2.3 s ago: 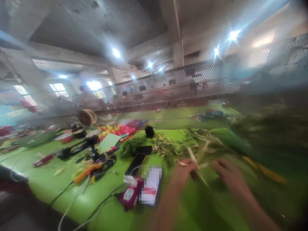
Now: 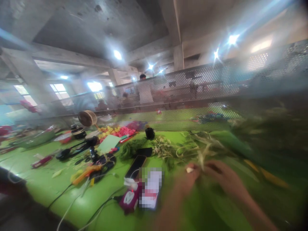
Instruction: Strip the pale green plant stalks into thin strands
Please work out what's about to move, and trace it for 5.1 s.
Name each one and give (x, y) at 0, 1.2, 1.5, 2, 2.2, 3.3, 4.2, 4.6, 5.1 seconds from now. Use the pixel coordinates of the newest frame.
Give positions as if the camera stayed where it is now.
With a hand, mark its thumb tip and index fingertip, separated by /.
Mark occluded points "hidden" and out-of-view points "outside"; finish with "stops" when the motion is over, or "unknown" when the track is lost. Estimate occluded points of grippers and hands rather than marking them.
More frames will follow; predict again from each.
pale green leafy plant stalk: (201, 166) (199, 164) (200, 165) (206, 165) (205, 167) (203, 167) (207, 169) (209, 172) (207, 168)
right hand: (207, 168)/(205, 166) (212, 168)/(211, 162) (206, 170)/(203, 166) (208, 165)/(207, 167) (207, 166)/(206, 170) (206, 170)/(203, 170) (212, 164)/(213, 167) (217, 163)/(218, 160) (210, 167)/(209, 169)

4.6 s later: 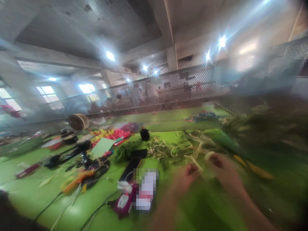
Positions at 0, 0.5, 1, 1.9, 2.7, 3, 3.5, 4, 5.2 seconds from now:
pale green leafy plant stalk: (201, 169) (199, 166) (200, 169) (197, 163) (197, 163) (196, 163) (193, 165) (197, 166) (196, 167)
left hand: (203, 173)/(201, 173) (207, 175)/(206, 179) (201, 172)/(200, 174) (193, 167)/(197, 163) unknown
right hand: (208, 160)/(209, 158) (202, 164)/(201, 167) (207, 161)/(203, 157) (198, 165)/(198, 171) (199, 166)/(196, 168) (202, 166)/(198, 166) (197, 167)/(196, 170) (200, 165)/(202, 171) (201, 164)/(201, 164)

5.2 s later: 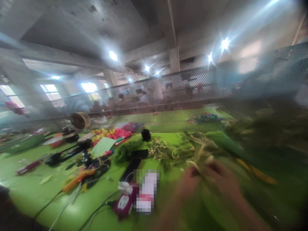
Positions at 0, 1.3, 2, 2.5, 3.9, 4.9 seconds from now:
pale green leafy plant stalk: (199, 169) (199, 173) (200, 171) (200, 171) (195, 170) (192, 166)
left hand: (202, 179)/(205, 172) (202, 176)/(203, 177) (199, 175)/(200, 176) (199, 174)/(199, 176) (196, 168)/(196, 172) (194, 169)/(191, 167)
right hand: (204, 166)/(203, 167) (202, 168)/(203, 169) (204, 168)/(203, 163) (205, 166)/(206, 166) (198, 171)/(203, 180) unknown

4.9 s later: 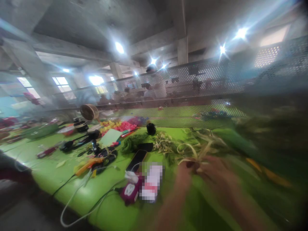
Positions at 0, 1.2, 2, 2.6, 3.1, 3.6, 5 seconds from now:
pale green leafy plant stalk: (198, 162) (204, 165) (201, 166) (204, 168) (206, 165) (202, 165) (201, 165)
left hand: (200, 164)/(197, 162) (202, 172)/(204, 171) (204, 169)/(206, 168) (206, 179)/(210, 178) (205, 170)/(204, 168) (202, 169)/(201, 170) (202, 175)/(204, 174)

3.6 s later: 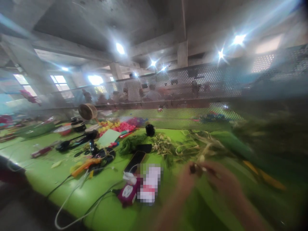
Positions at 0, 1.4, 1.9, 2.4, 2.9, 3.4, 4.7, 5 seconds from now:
pale green leafy plant stalk: (200, 167) (199, 167) (200, 168) (199, 168) (191, 164) (192, 164) (197, 166) (199, 167)
left hand: (200, 171)/(199, 172) (200, 177)/(203, 176) (201, 174)/(200, 172) (205, 176)/(202, 173) (191, 159)/(188, 157) (194, 161)/(190, 162) unknown
right hand: (205, 170)/(200, 166) (205, 172)/(202, 175) (210, 167)/(210, 164) (205, 169)/(204, 168) (198, 175)/(194, 171) (194, 174)/(192, 174) (207, 166)/(207, 171) (210, 165)/(209, 164)

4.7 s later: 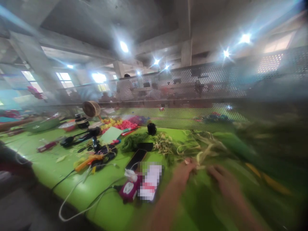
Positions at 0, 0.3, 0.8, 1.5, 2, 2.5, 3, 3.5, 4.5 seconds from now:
pale green leafy plant stalk: (199, 166) (200, 167) (210, 173) (200, 164) (207, 176) (200, 164) (198, 164) (198, 164) (201, 165)
right hand: (208, 167)/(209, 172) (212, 166)/(211, 165) (215, 164)/(215, 170) (206, 168)/(206, 171) (210, 169)/(209, 171) (206, 167)/(205, 172) (209, 167)/(208, 163) (200, 171)/(202, 178) (205, 168)/(205, 172)

